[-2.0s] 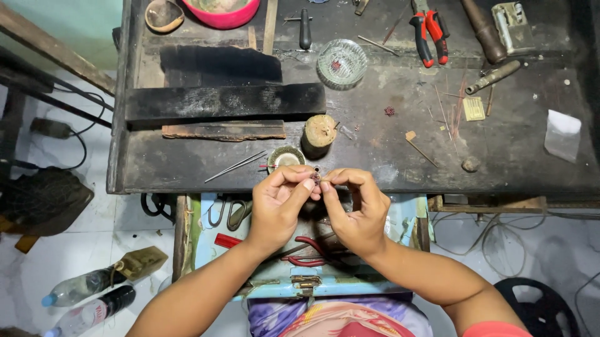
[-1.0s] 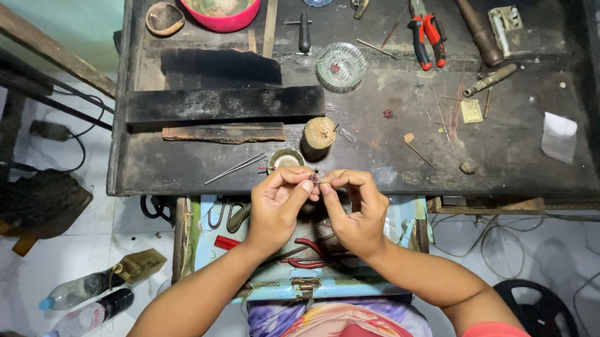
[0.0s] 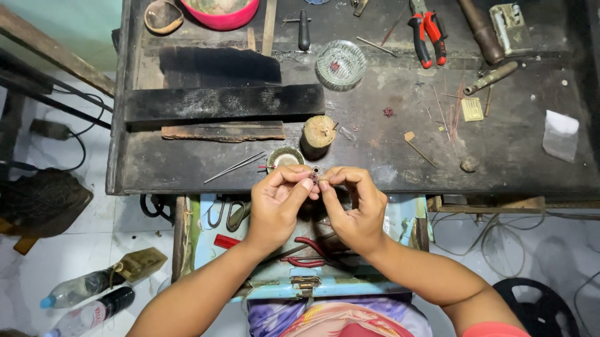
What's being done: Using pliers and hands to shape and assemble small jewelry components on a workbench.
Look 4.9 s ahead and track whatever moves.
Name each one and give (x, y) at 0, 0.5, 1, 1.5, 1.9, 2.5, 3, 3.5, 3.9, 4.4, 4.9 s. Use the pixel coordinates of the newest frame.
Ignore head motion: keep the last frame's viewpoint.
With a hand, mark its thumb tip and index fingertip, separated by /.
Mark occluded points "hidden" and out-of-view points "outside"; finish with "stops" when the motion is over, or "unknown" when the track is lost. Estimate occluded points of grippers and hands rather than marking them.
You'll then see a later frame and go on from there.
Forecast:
small copper filigree jewelry piece: (315, 177) (314, 176) (313, 176) (311, 175) (311, 174) (312, 174) (312, 173) (313, 174) (314, 175) (315, 178) (327, 165)
left hand: (309, 181)/(309, 178) (309, 180)/(309, 178) (307, 180)/(307, 178) (306, 179)/(306, 177) (306, 178)/(306, 176) (307, 180)/(306, 178) (305, 178)/(305, 176) (306, 179)/(306, 179) (307, 180)/(306, 183) (307, 181)/(304, 188) (324, 171)/(323, 161)
right hand: (324, 180)/(333, 183) (322, 179)/(331, 184) (318, 180)/(320, 181) (313, 182)/(314, 181) (315, 180)/(315, 180) (315, 179)/(316, 180) (315, 179)/(319, 181) (314, 180)/(319, 183) (314, 181)/(320, 185) (312, 185)/(321, 189) (331, 168)/(340, 148)

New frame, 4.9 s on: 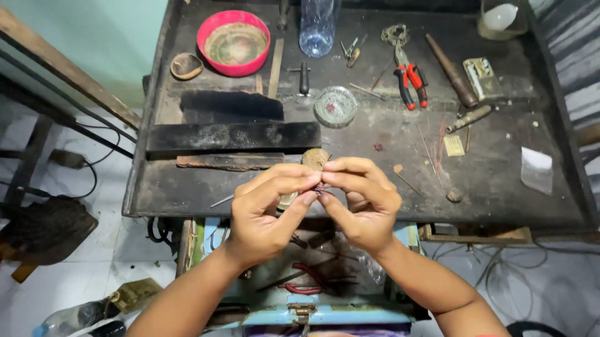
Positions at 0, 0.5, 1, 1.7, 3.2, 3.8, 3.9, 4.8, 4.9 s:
small copper filigree jewelry piece: (319, 187) (353, 193) (355, 203) (355, 207) (353, 208) (352, 208) (352, 208) (354, 201) (353, 202)
left hand: (315, 192)/(315, 184) (346, 191)/(347, 192) (345, 202)/(346, 200) (336, 205)/(341, 206) (332, 208)/(344, 208) (331, 209)/(343, 208) (330, 209)/(342, 208) (338, 207)/(342, 206) (338, 209)/(341, 206)
right hand: (323, 191)/(330, 174) (345, 198)/(361, 196) (347, 208)/(370, 201) (348, 216)/(364, 205) (345, 218)/(358, 208) (347, 219)/(357, 208) (346, 218)/(357, 207) (349, 204)/(367, 198) (348, 205)/(366, 199)

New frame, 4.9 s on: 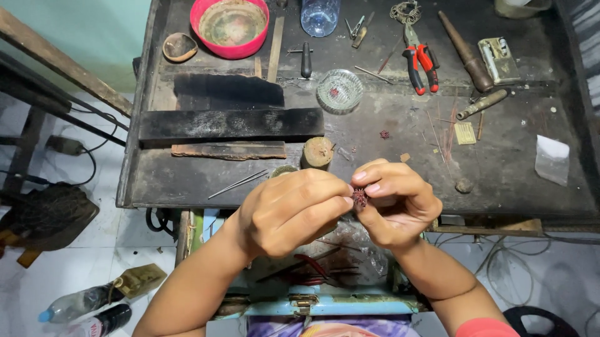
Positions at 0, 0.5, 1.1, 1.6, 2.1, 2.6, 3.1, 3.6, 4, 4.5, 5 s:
left hand: (343, 208)/(347, 203) (339, 210)/(352, 200) (332, 205)/(352, 196) (332, 203)/(352, 194) (335, 202)/(352, 196) (342, 195)/(346, 194) (343, 199)/(347, 193) (343, 201)/(347, 195) (343, 200)/(349, 200) (344, 200)/(349, 199) (338, 202)/(349, 199)
right hand: (353, 199)/(373, 193) (350, 206)/(369, 202) (347, 201)/(364, 203) (345, 198)/(361, 202) (349, 201)/(369, 196) (354, 193)/(392, 183) (355, 194)/(389, 183) (358, 207)/(374, 191) (352, 198)/(376, 192) (352, 202)/(373, 190) (351, 207)/(370, 196)

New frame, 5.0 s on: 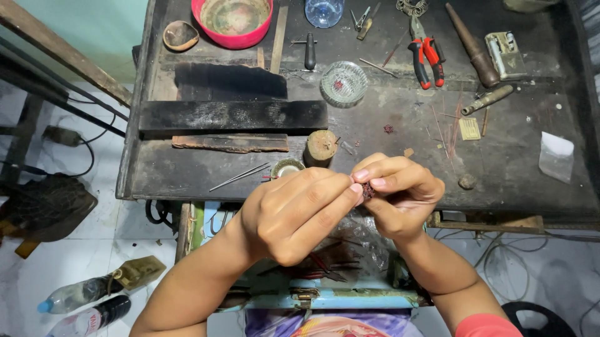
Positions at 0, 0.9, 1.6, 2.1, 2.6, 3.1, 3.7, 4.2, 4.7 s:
small copper filigree jewelry piece: (367, 190) (365, 192) (367, 185) (365, 186) (366, 168) (367, 158) (360, 159) (361, 173) (364, 175)
thin red-handled applicator stick: (268, 179) (268, 179) (268, 179) (268, 179) (268, 179) (268, 179) (268, 179) (268, 179) (278, 170)
left hand: (347, 195)/(358, 193) (346, 192)/(356, 193) (353, 190)/(357, 188) (348, 195)/(351, 189) (331, 160)/(336, 161) (305, 138)/(308, 123) (296, 196)/(278, 151) (300, 199)/(289, 153) (284, 192)/(278, 178)
right hand: (356, 201)/(375, 190) (354, 199)/(373, 192) (358, 191)/(379, 180) (360, 196)/(378, 186) (360, 170)/(388, 166) (365, 160)/(408, 145) (359, 161)/(386, 150) (352, 175)/(373, 170) (358, 182)/(374, 169)

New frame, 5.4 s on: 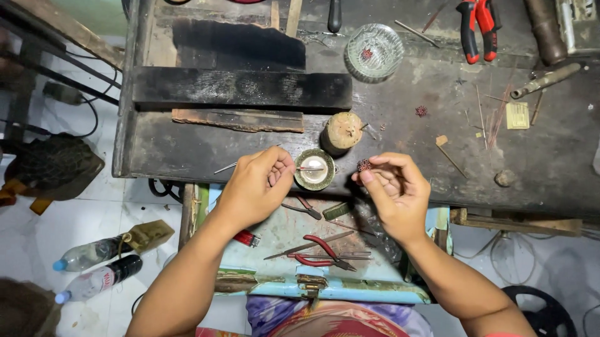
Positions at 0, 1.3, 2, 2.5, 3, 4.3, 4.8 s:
small copper filigree jewelry piece: (364, 167) (359, 169) (356, 185) (353, 189) (352, 190) (351, 191) (362, 172)
thin red-handled applicator stick: (302, 168) (302, 172) (308, 188) (316, 191) (315, 192) (316, 194) (297, 165)
left hand: (290, 171)/(290, 171) (291, 174)/(290, 175) (295, 185)/(296, 189) (299, 188)/(300, 190) (304, 192)/(307, 192) (304, 196)/(308, 195) (285, 164)/(287, 162)
right hand: (367, 174)/(374, 161) (365, 176)/(367, 160) (358, 190)/(360, 180) (357, 190)/(355, 182) (358, 191)/(352, 185) (357, 192)/(351, 186) (365, 177)/(366, 170)

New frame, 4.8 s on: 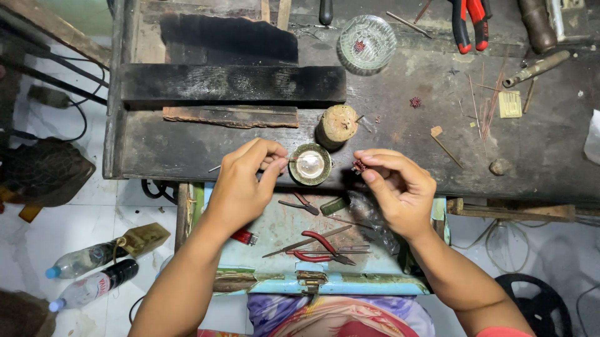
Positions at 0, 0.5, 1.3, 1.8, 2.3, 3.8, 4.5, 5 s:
small copper filigree jewelry piece: (359, 166) (361, 163) (357, 175) (354, 179) (352, 180) (361, 168) stops
thin red-handled applicator stick: (293, 160) (294, 162) (314, 182) (319, 184) (320, 186) (295, 155) (298, 162) (299, 166)
left hand: (282, 160)/(283, 158) (286, 162)/(284, 167) (306, 184)/(309, 185) (310, 187)/(313, 186) (309, 189)/(313, 188) (284, 157)/(288, 155) (285, 162)/(291, 161) (286, 164)/(290, 165)
right hand: (363, 170)/(363, 163) (364, 168)/(367, 161) (358, 182)/(366, 171) (355, 186)/(364, 174) (352, 188)/(362, 174) (364, 173)/(369, 162) (360, 175)/(366, 164) (358, 177)/(365, 166)

